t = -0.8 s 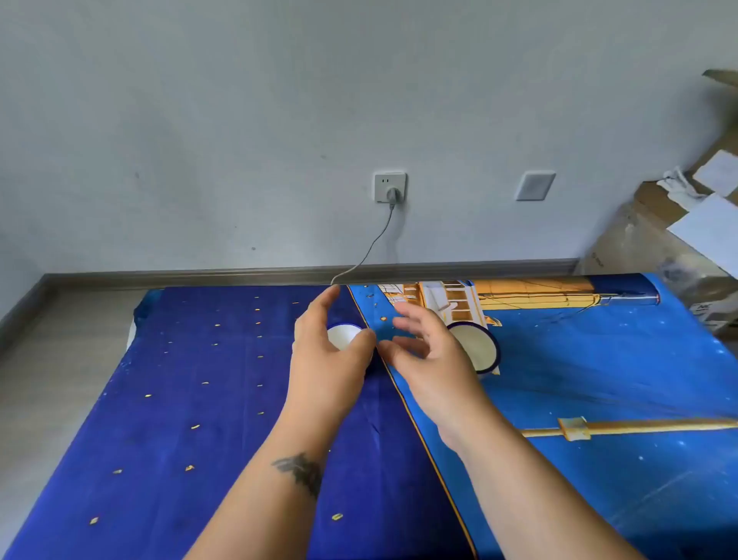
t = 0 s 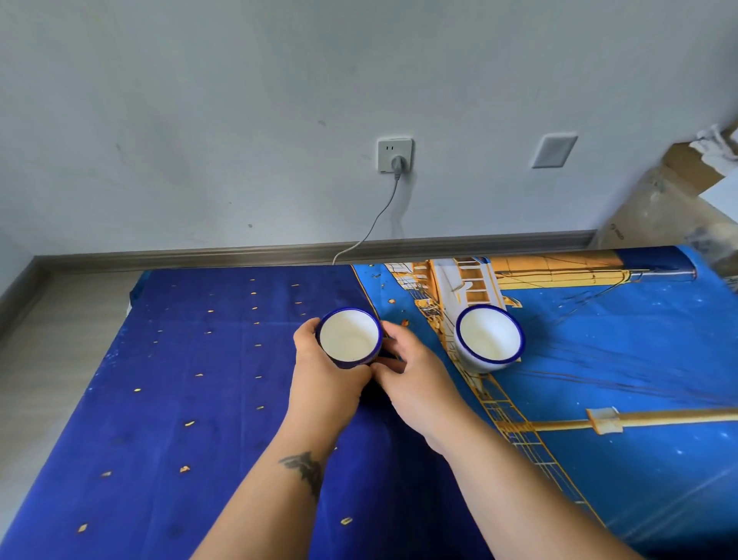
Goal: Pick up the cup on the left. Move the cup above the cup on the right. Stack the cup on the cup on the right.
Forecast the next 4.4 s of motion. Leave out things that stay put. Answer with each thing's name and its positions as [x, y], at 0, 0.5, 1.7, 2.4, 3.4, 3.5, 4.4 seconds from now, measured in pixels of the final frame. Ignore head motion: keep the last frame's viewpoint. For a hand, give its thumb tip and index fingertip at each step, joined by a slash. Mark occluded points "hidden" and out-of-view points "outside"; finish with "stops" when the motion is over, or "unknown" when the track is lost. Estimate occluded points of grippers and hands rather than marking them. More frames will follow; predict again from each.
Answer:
white enamel cup with blue rim: [349, 339] [369, 320] [505, 297] [507, 319] [484, 314] [471, 303] [423, 283]
white enamel cup with blue rim: [488, 339] [488, 339] [488, 339] [488, 339] [477, 341] [463, 332] [420, 310]
left hand: [372, 365]/[324, 318] [388, 352]/[342, 293] [519, 334]/[493, 271] [523, 351]/[498, 296] [498, 350]/[461, 296] [484, 340]/[447, 288] [435, 317]/[385, 260]
right hand: [370, 368]/[370, 324] [387, 348]/[390, 302] [513, 328]/[522, 282] [513, 344]/[521, 304] [489, 350]/[492, 301] [476, 343]/[477, 293] [427, 321]/[432, 269]

